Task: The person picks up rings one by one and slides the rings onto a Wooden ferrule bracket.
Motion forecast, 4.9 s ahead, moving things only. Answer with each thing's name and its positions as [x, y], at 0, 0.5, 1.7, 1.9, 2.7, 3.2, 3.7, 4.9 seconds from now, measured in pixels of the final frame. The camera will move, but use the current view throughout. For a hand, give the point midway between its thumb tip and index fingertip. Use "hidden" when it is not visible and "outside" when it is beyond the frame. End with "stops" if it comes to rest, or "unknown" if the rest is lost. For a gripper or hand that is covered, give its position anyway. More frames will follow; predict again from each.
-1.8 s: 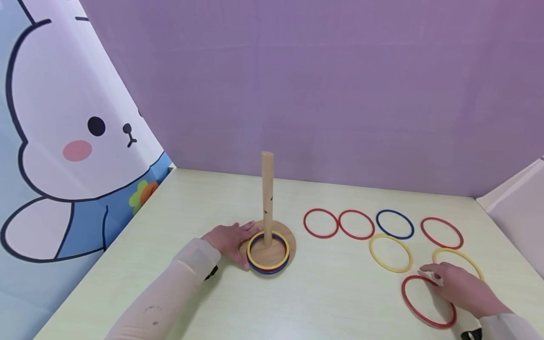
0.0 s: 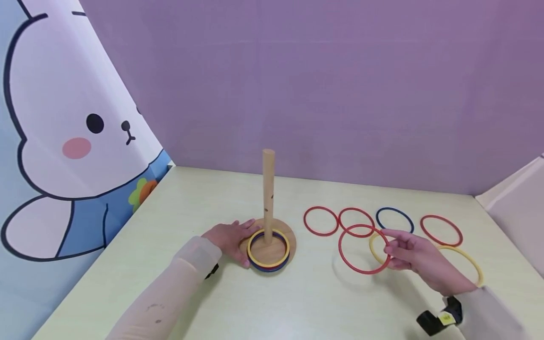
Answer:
red plastic ring: [365, 249] [346, 227] [284, 136] [272, 139] [264, 189] [266, 228] [268, 246] [272, 250]
right hand: [380, 241] [363, 217] [302, 141] [293, 143] [282, 191] [283, 227] [282, 241] [354, 256]

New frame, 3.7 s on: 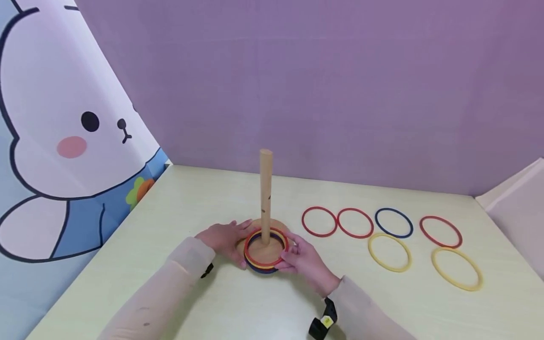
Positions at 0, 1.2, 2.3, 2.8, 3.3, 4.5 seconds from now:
yellow plastic ring: [389, 252] [389, 252] [390, 254] [392, 259] [377, 253] [342, 228]
right hand: [281, 243] [352, 258] [390, 273] [393, 280] [389, 266] [366, 233]

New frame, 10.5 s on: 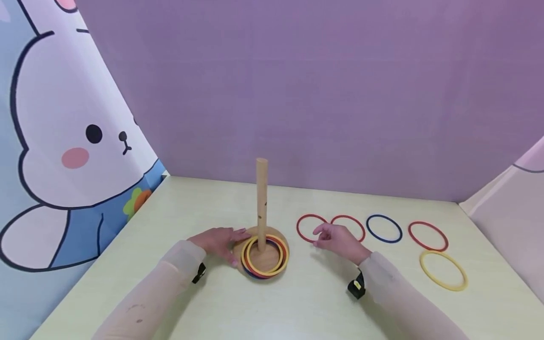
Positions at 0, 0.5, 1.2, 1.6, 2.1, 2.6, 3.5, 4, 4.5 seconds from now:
red plastic ring: [314, 229] [313, 229] [313, 228] [313, 228] [311, 230] [310, 230] [298, 204] [294, 179] [274, 169]
right hand: [312, 241] [315, 246] [315, 246] [314, 246] [318, 241] [322, 231] [318, 208] [315, 190] [295, 177]

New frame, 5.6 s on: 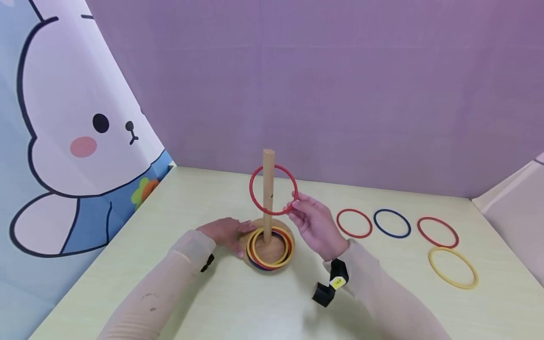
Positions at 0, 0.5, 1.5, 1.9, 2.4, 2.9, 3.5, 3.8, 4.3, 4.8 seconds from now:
red plastic ring: [274, 190] [272, 219] [275, 236] [275, 239] [274, 241] stops
right hand: [291, 199] [289, 218] [290, 230] [288, 231] [288, 233] [288, 235] [326, 226] [344, 225] [353, 235] [353, 241]

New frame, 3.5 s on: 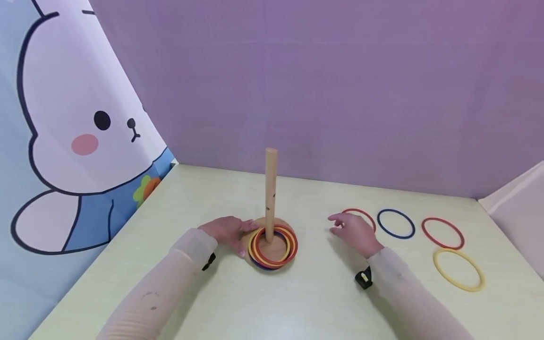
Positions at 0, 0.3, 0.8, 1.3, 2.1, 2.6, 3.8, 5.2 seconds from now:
red plastic ring: [358, 223] [358, 223] [358, 223] [358, 223] [358, 217] [360, 217] [319, 198] [280, 160]
right hand: [328, 226] [347, 225] [356, 235] [356, 241] [354, 224] [359, 209] [333, 185] [303, 151]

